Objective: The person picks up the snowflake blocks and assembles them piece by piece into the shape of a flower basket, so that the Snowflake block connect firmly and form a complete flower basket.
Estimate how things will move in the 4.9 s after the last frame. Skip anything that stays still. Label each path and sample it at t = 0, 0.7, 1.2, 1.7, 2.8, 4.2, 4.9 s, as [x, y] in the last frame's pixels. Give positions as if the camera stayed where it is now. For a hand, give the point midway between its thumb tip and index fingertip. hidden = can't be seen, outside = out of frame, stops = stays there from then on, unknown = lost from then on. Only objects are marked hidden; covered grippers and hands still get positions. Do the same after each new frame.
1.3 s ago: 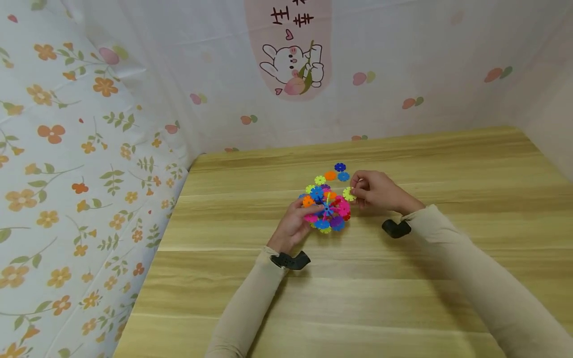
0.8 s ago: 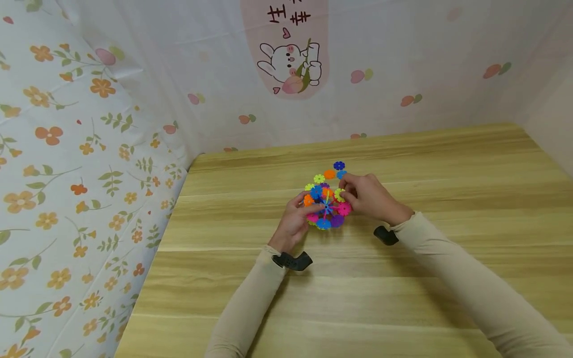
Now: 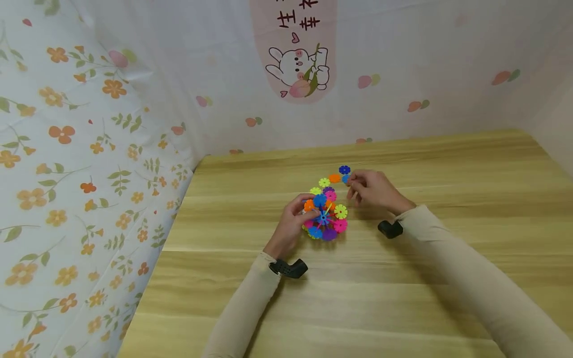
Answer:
multicolored snowflake block basket body: [325, 218] [328, 220] [330, 220] [333, 222] [337, 225] [340, 208] [345, 212]
yellow snowflake block: [340, 212] [342, 210] [345, 212] [350, 217] [355, 225] hidden [360, 202]
light blue snowflake block: [346, 179] [361, 195] [344, 196] [343, 202] [350, 212] hidden [348, 194]
left hand: [323, 204] [324, 205] [327, 206] [331, 205] [335, 205] [341, 206] [335, 205]
right hand: [350, 189] [365, 198] [347, 197] [348, 207] [352, 209] [352, 207] [358, 206]

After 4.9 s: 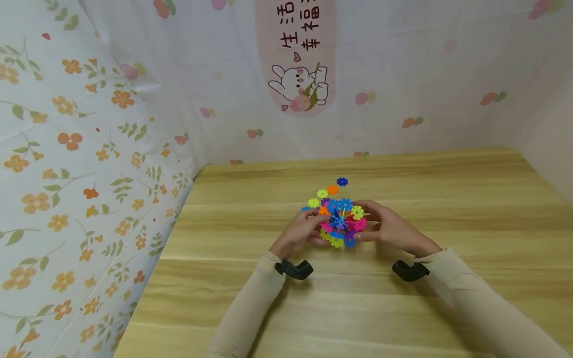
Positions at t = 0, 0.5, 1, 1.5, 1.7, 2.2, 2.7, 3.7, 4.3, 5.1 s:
multicolored snowflake block basket body: [342, 223] [361, 216] [389, 197] [398, 189] [402, 186] stops
yellow snowflake block: [357, 213] [374, 207] [401, 186] [411, 179] [416, 176] stops
light blue snowflake block: [346, 205] [362, 199] [389, 181] [399, 174] [404, 171] stops
light blue snowflake block: [305, 210] [305, 210] [305, 210] [305, 210] [305, 210] [302, 212] [323, 218] [326, 221] [320, 216] [315, 214]
red snowflake block: hidden hidden [319, 222] [319, 222] [319, 222] [322, 223] [336, 215] [331, 215] [327, 211] [325, 212]
left hand: [332, 216] [350, 214] [374, 193] [308, 205] [310, 210] [309, 214] [326, 216] stops
right hand: [355, 217] [371, 213] [399, 192] unknown

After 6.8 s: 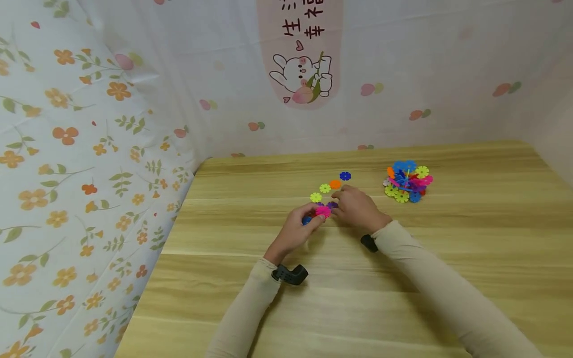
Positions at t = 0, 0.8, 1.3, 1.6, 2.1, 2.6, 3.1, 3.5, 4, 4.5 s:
light blue snowflake block: [306, 220] [316, 224] [311, 221] [307, 220] [303, 221] [298, 221] [294, 222] [298, 224] [307, 230] hidden
pink snowflake block: [323, 212] [327, 207] [329, 212] [327, 212] [327, 215] [329, 220] [312, 219] [309, 208] [313, 210] [314, 212]
purple snowflake block: [332, 205] [341, 210] [340, 215] [336, 216] [335, 220] [336, 222] [322, 222] [318, 210] [326, 208] [328, 210]
purple snowflake block: hidden hidden hidden hidden [319, 206] [319, 206] [319, 206] [325, 213] [339, 218] [339, 212]
left hand: [329, 216] [332, 208] [336, 211] [331, 213] [331, 215] [333, 219] [317, 216] [316, 207] [329, 209] [334, 213]
right hand: [336, 206] [344, 212] [343, 216] [341, 217] [341, 221] [344, 227] [327, 217] [330, 219] [339, 221] [343, 214]

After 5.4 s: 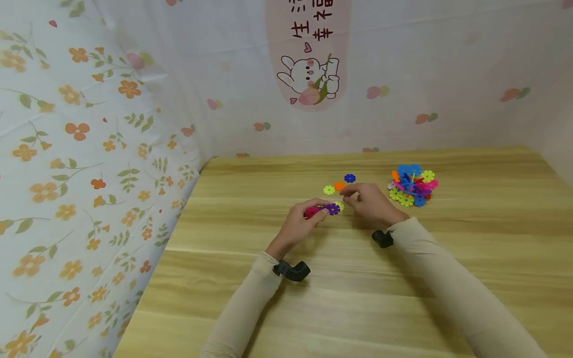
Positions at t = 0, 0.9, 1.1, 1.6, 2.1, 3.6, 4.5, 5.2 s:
light blue snowflake block: hidden [313, 235] [316, 232] [327, 251] hidden hidden hidden [310, 252]
red snowflake block: hidden hidden hidden [325, 245] hidden hidden hidden [308, 241]
purple snowflake block: [333, 209] [334, 209] [335, 209] [333, 223] [335, 224] [320, 221] [322, 223] [314, 214]
yellow snowflake block: [338, 206] [346, 215] [346, 215] [346, 228] [346, 233] [335, 224] [336, 226] [325, 214]
yellow snowflake block: [329, 190] [329, 190] [329, 190] [329, 190] [329, 190] [345, 214] [348, 225] [337, 211]
left hand: [334, 209] [336, 208] [338, 209] [341, 230] [340, 229] [343, 225] [344, 229] [337, 214]
right hand: [342, 200] [350, 212] [350, 211] [343, 218] [344, 221] [346, 219] [351, 230] [347, 199]

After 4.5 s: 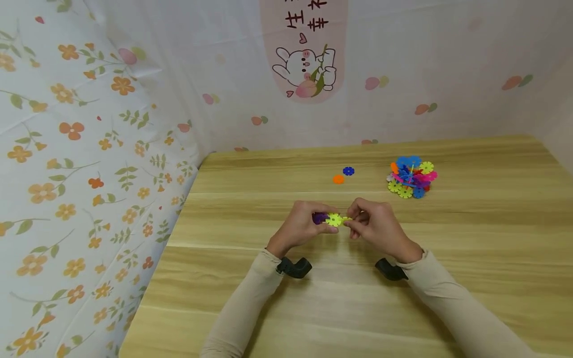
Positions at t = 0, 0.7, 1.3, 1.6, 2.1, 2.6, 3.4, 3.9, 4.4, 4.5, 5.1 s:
light blue snowflake block: hidden [309, 245] [313, 246] [309, 243] [308, 241] [312, 245] [315, 247] [300, 241] [307, 246] [308, 246] [309, 234]
pink snowflake block: hidden hidden [310, 219] hidden hidden hidden hidden hidden [301, 228] [303, 230] hidden
purple snowflake block: [320, 218] [312, 209] [317, 209] [315, 210] [313, 204] [317, 205] [318, 207] hidden hidden hidden hidden
yellow snowflake block: [334, 220] [323, 208] [327, 206] [327, 208] hidden hidden hidden hidden [320, 210] [321, 211] [315, 210]
yellow snowflake block: [346, 219] [335, 205] [338, 203] [339, 205] [335, 204] [339, 203] [340, 205] [324, 197] [331, 206] [332, 207] [325, 205]
orange snowflake block: [338, 179] [338, 179] [343, 194] [351, 197] [350, 204] [349, 210] [346, 212] [333, 204] [342, 213] [343, 214] [338, 211]
dark blue snowflake block: [348, 171] [348, 171] [348, 171] [348, 171] [348, 171] [348, 171] [348, 171] [355, 193] [361, 214] [365, 219] [352, 215]
left hand: [343, 223] [336, 207] [337, 216] [337, 211] [339, 208] [344, 204] [342, 205] [327, 199] [334, 193] [334, 196] [342, 212]
right hand: [349, 224] [346, 193] [345, 196] [352, 196] [355, 205] [352, 212] [350, 216] [350, 182] [370, 218] [368, 223] [355, 221]

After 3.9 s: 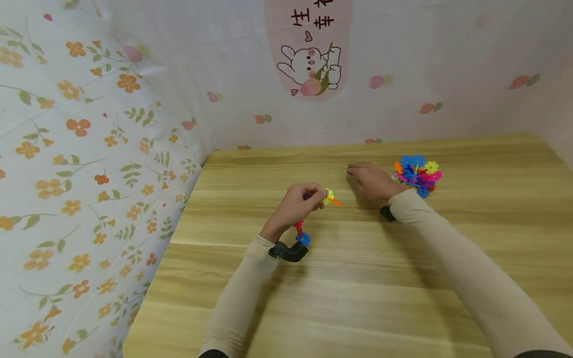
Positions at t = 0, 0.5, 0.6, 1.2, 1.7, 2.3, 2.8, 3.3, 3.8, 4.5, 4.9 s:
light blue snowflake block: [304, 240] [310, 244] [312, 245] [313, 233] [317, 234] [315, 236] [309, 239] [318, 215] [316, 222] [302, 238] [300, 239]
red snowflake block: [299, 230] [307, 235] [308, 237] hidden hidden hidden [307, 229] [319, 205] [316, 212] [301, 228] [299, 230]
pink snowflake block: hidden [305, 227] [307, 229] hidden hidden hidden [306, 219] [321, 194] [318, 202] [302, 215] [300, 222]
purple snowflake block: hidden hidden hidden hidden hidden hidden hidden [329, 189] [326, 197] [309, 210] [308, 211]
purple snowflake block: hidden hidden hidden hidden hidden hidden [317, 208] [338, 183] [334, 191] [316, 204] [314, 207]
yellow snowflake block: hidden [323, 208] [324, 210] [319, 209] [320, 208] [324, 205] [337, 195] [348, 186] [345, 194] [327, 205] [325, 208]
yellow snowflake block: [328, 196] [335, 204] [336, 206] [329, 204] [330, 204] [334, 201] [337, 199] [359, 187] [356, 196] [337, 205] [335, 210]
orange snowflake block: [337, 203] [346, 212] [347, 213] [341, 210] [341, 209] [344, 207] [347, 206] [365, 197] [362, 205] [344, 214] [342, 218]
dark blue snowflake block: [358, 192] [365, 214] [369, 219] [356, 214] [355, 215] [355, 212] [356, 212] [370, 206] [366, 215] [351, 222] [348, 227]
left hand: [331, 198] [338, 192] [338, 195] [346, 211] [347, 212] [347, 212] [337, 192] [319, 207] [318, 213] [316, 214] [321, 211]
right hand: [354, 181] [374, 217] [371, 222] [358, 220] [356, 223] [355, 221] [357, 215] [371, 210] [370, 214] [356, 222] [352, 226]

